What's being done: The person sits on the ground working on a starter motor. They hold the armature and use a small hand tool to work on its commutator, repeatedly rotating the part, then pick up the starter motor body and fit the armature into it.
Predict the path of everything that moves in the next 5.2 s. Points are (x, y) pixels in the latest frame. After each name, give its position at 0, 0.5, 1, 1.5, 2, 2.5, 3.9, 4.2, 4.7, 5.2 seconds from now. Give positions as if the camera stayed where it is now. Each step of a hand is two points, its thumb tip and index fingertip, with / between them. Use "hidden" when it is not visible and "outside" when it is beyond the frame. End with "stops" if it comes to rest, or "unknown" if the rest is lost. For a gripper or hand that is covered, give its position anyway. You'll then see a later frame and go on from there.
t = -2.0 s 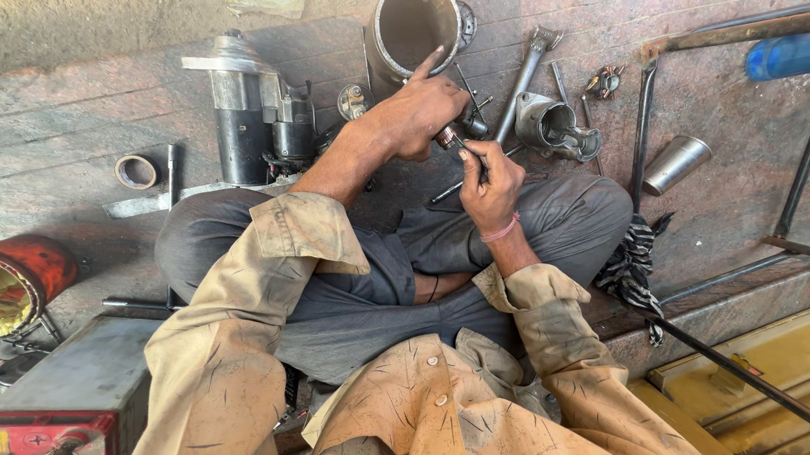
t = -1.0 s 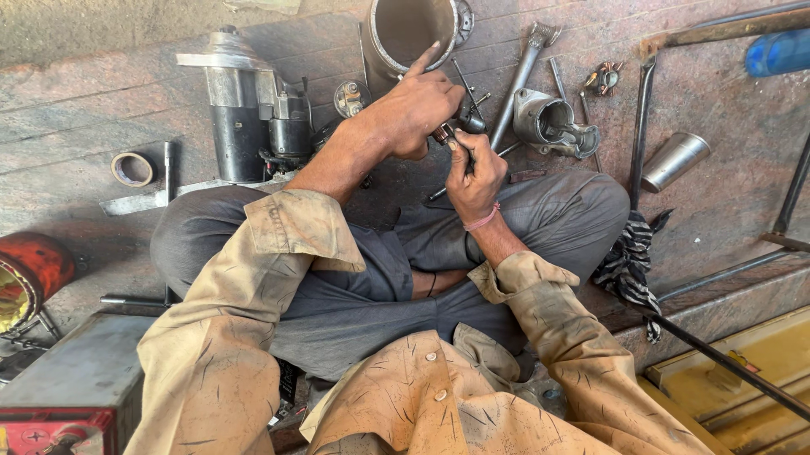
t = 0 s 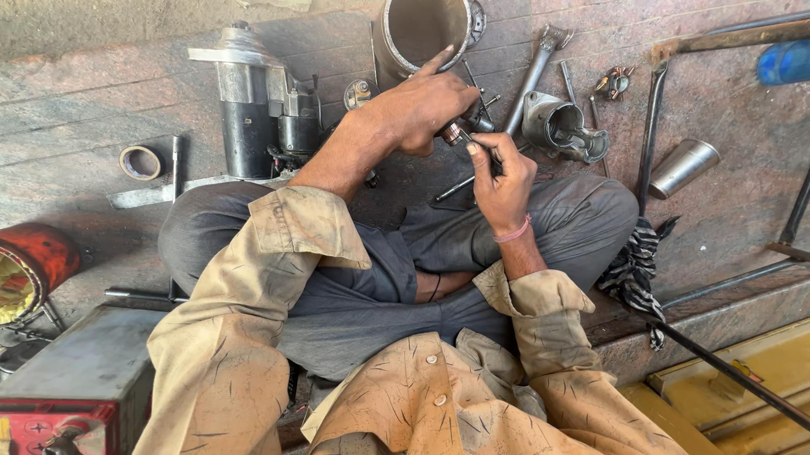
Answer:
small dark metal hand tool: (483, 152) (480, 152) (479, 151) (465, 145) (463, 145) (479, 152) (475, 140) (466, 137) (474, 136) (483, 138)
right hand: (472, 143)/(478, 139) (468, 144)/(473, 139) (465, 142)/(473, 136) (462, 142)/(465, 134) (457, 135)/(462, 132) (465, 143)/(473, 135) (464, 139)/(470, 134) (459, 131)/(464, 129) (462, 130)/(470, 127) (466, 130)/(473, 125)

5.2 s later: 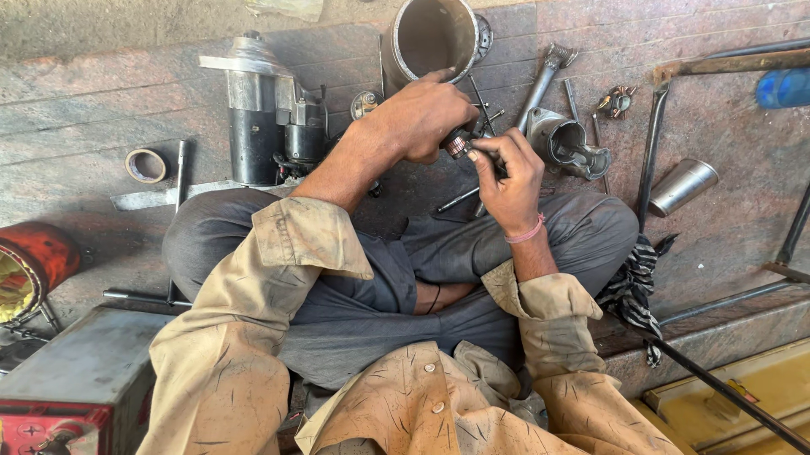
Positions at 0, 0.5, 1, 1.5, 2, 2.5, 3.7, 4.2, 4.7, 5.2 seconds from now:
small dark metal hand tool: (489, 158) (483, 161) (470, 159) (470, 158) (487, 153) (482, 155) (468, 151) (484, 153) stops
left hand: (434, 146)/(459, 133) (437, 143)/(459, 133) (436, 147)/(463, 139) (427, 149)/(482, 95) (427, 148)/(481, 104) (431, 140)/(481, 116) stops

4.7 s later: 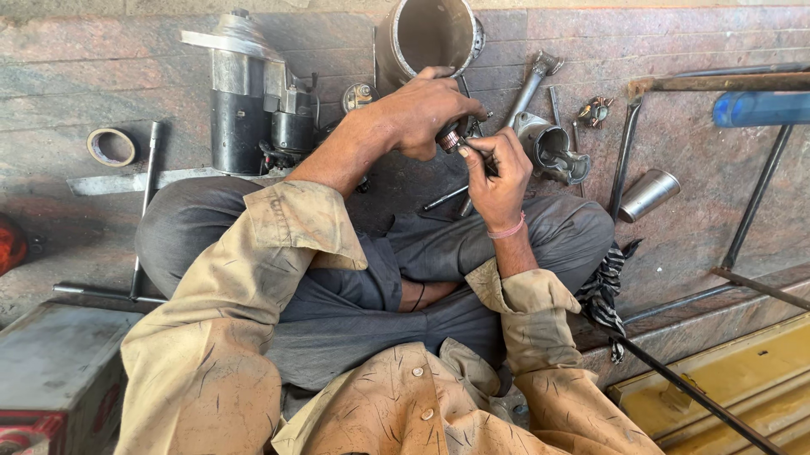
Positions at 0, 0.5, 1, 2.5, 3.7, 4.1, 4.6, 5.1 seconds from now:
small dark metal hand tool: (481, 155) (478, 156) (469, 149) (471, 147) (472, 155) (466, 161) (471, 162) (498, 149)
left hand: (426, 146)/(480, 116) (426, 145)/(478, 116) (421, 143)/(475, 109) (430, 135)/(447, 122) (425, 141)/(460, 117) (428, 142)/(456, 125) (427, 146)/(460, 124) (428, 137)/(462, 114)
right hand: (463, 145)/(473, 144) (460, 146)/(470, 144) (454, 136)/(464, 135) (461, 138)/(467, 135) (467, 151)/(471, 143) (462, 150)/(463, 144) (470, 160)/(469, 152) (488, 140)/(496, 131)

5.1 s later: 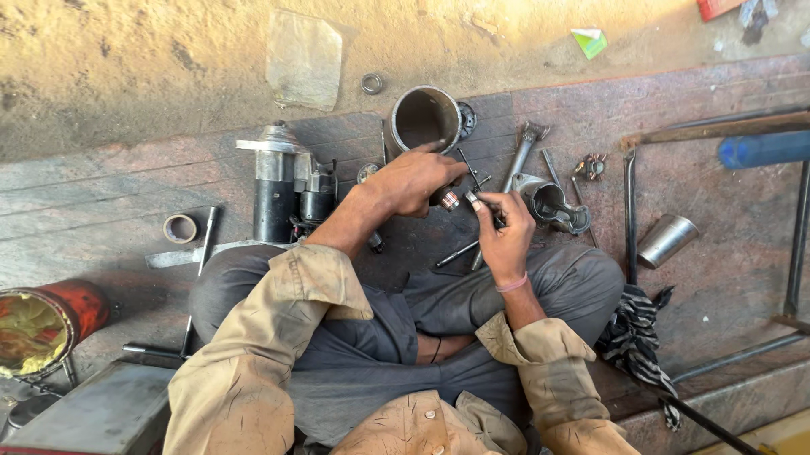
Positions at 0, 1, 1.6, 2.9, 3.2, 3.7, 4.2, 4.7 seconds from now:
small dark metal hand tool: (486, 209) (481, 205) (474, 199) (466, 209) (466, 208) (468, 211) (467, 210) (462, 204)
left hand: (425, 203)/(451, 182) (433, 187)/(450, 179) (426, 193)/(450, 178) (425, 193)/(443, 184) (422, 195)/(449, 180) stops
right hand: (476, 202)/(482, 194) (466, 197)/(471, 189) (461, 192)/(466, 190) (455, 198)/(456, 193) (458, 199)/(458, 192) (458, 199)/(457, 193) (456, 199)/(458, 195) (449, 193)/(453, 191)

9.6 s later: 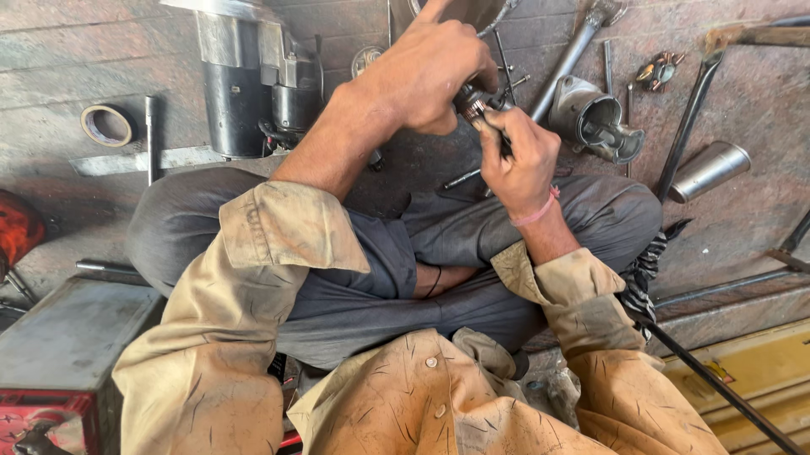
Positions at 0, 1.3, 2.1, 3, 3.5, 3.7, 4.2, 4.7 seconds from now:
starter motor armature: (471, 102) (472, 100) (471, 97) (472, 100) (479, 84) hidden hidden hidden
small dark metal hand tool: (500, 136) (504, 142) (490, 130) (497, 137) (520, 112) (523, 110) (520, 111) (499, 105)
left hand: (445, 107)/(483, 87) (448, 102)/(479, 82) (464, 101)/(471, 83) (459, 102)/(477, 87) (464, 73)/(488, 68) (462, 63)/(482, 60) (462, 62)/(484, 56) (468, 63)/(479, 61)
right hand: (485, 121)/(494, 119) (484, 127)/(498, 127) (476, 114)/(485, 115) (483, 119)/(491, 116) (499, 104)/(514, 105) (496, 100)/(509, 100) (500, 105)/(508, 101) (498, 112)/(502, 103)

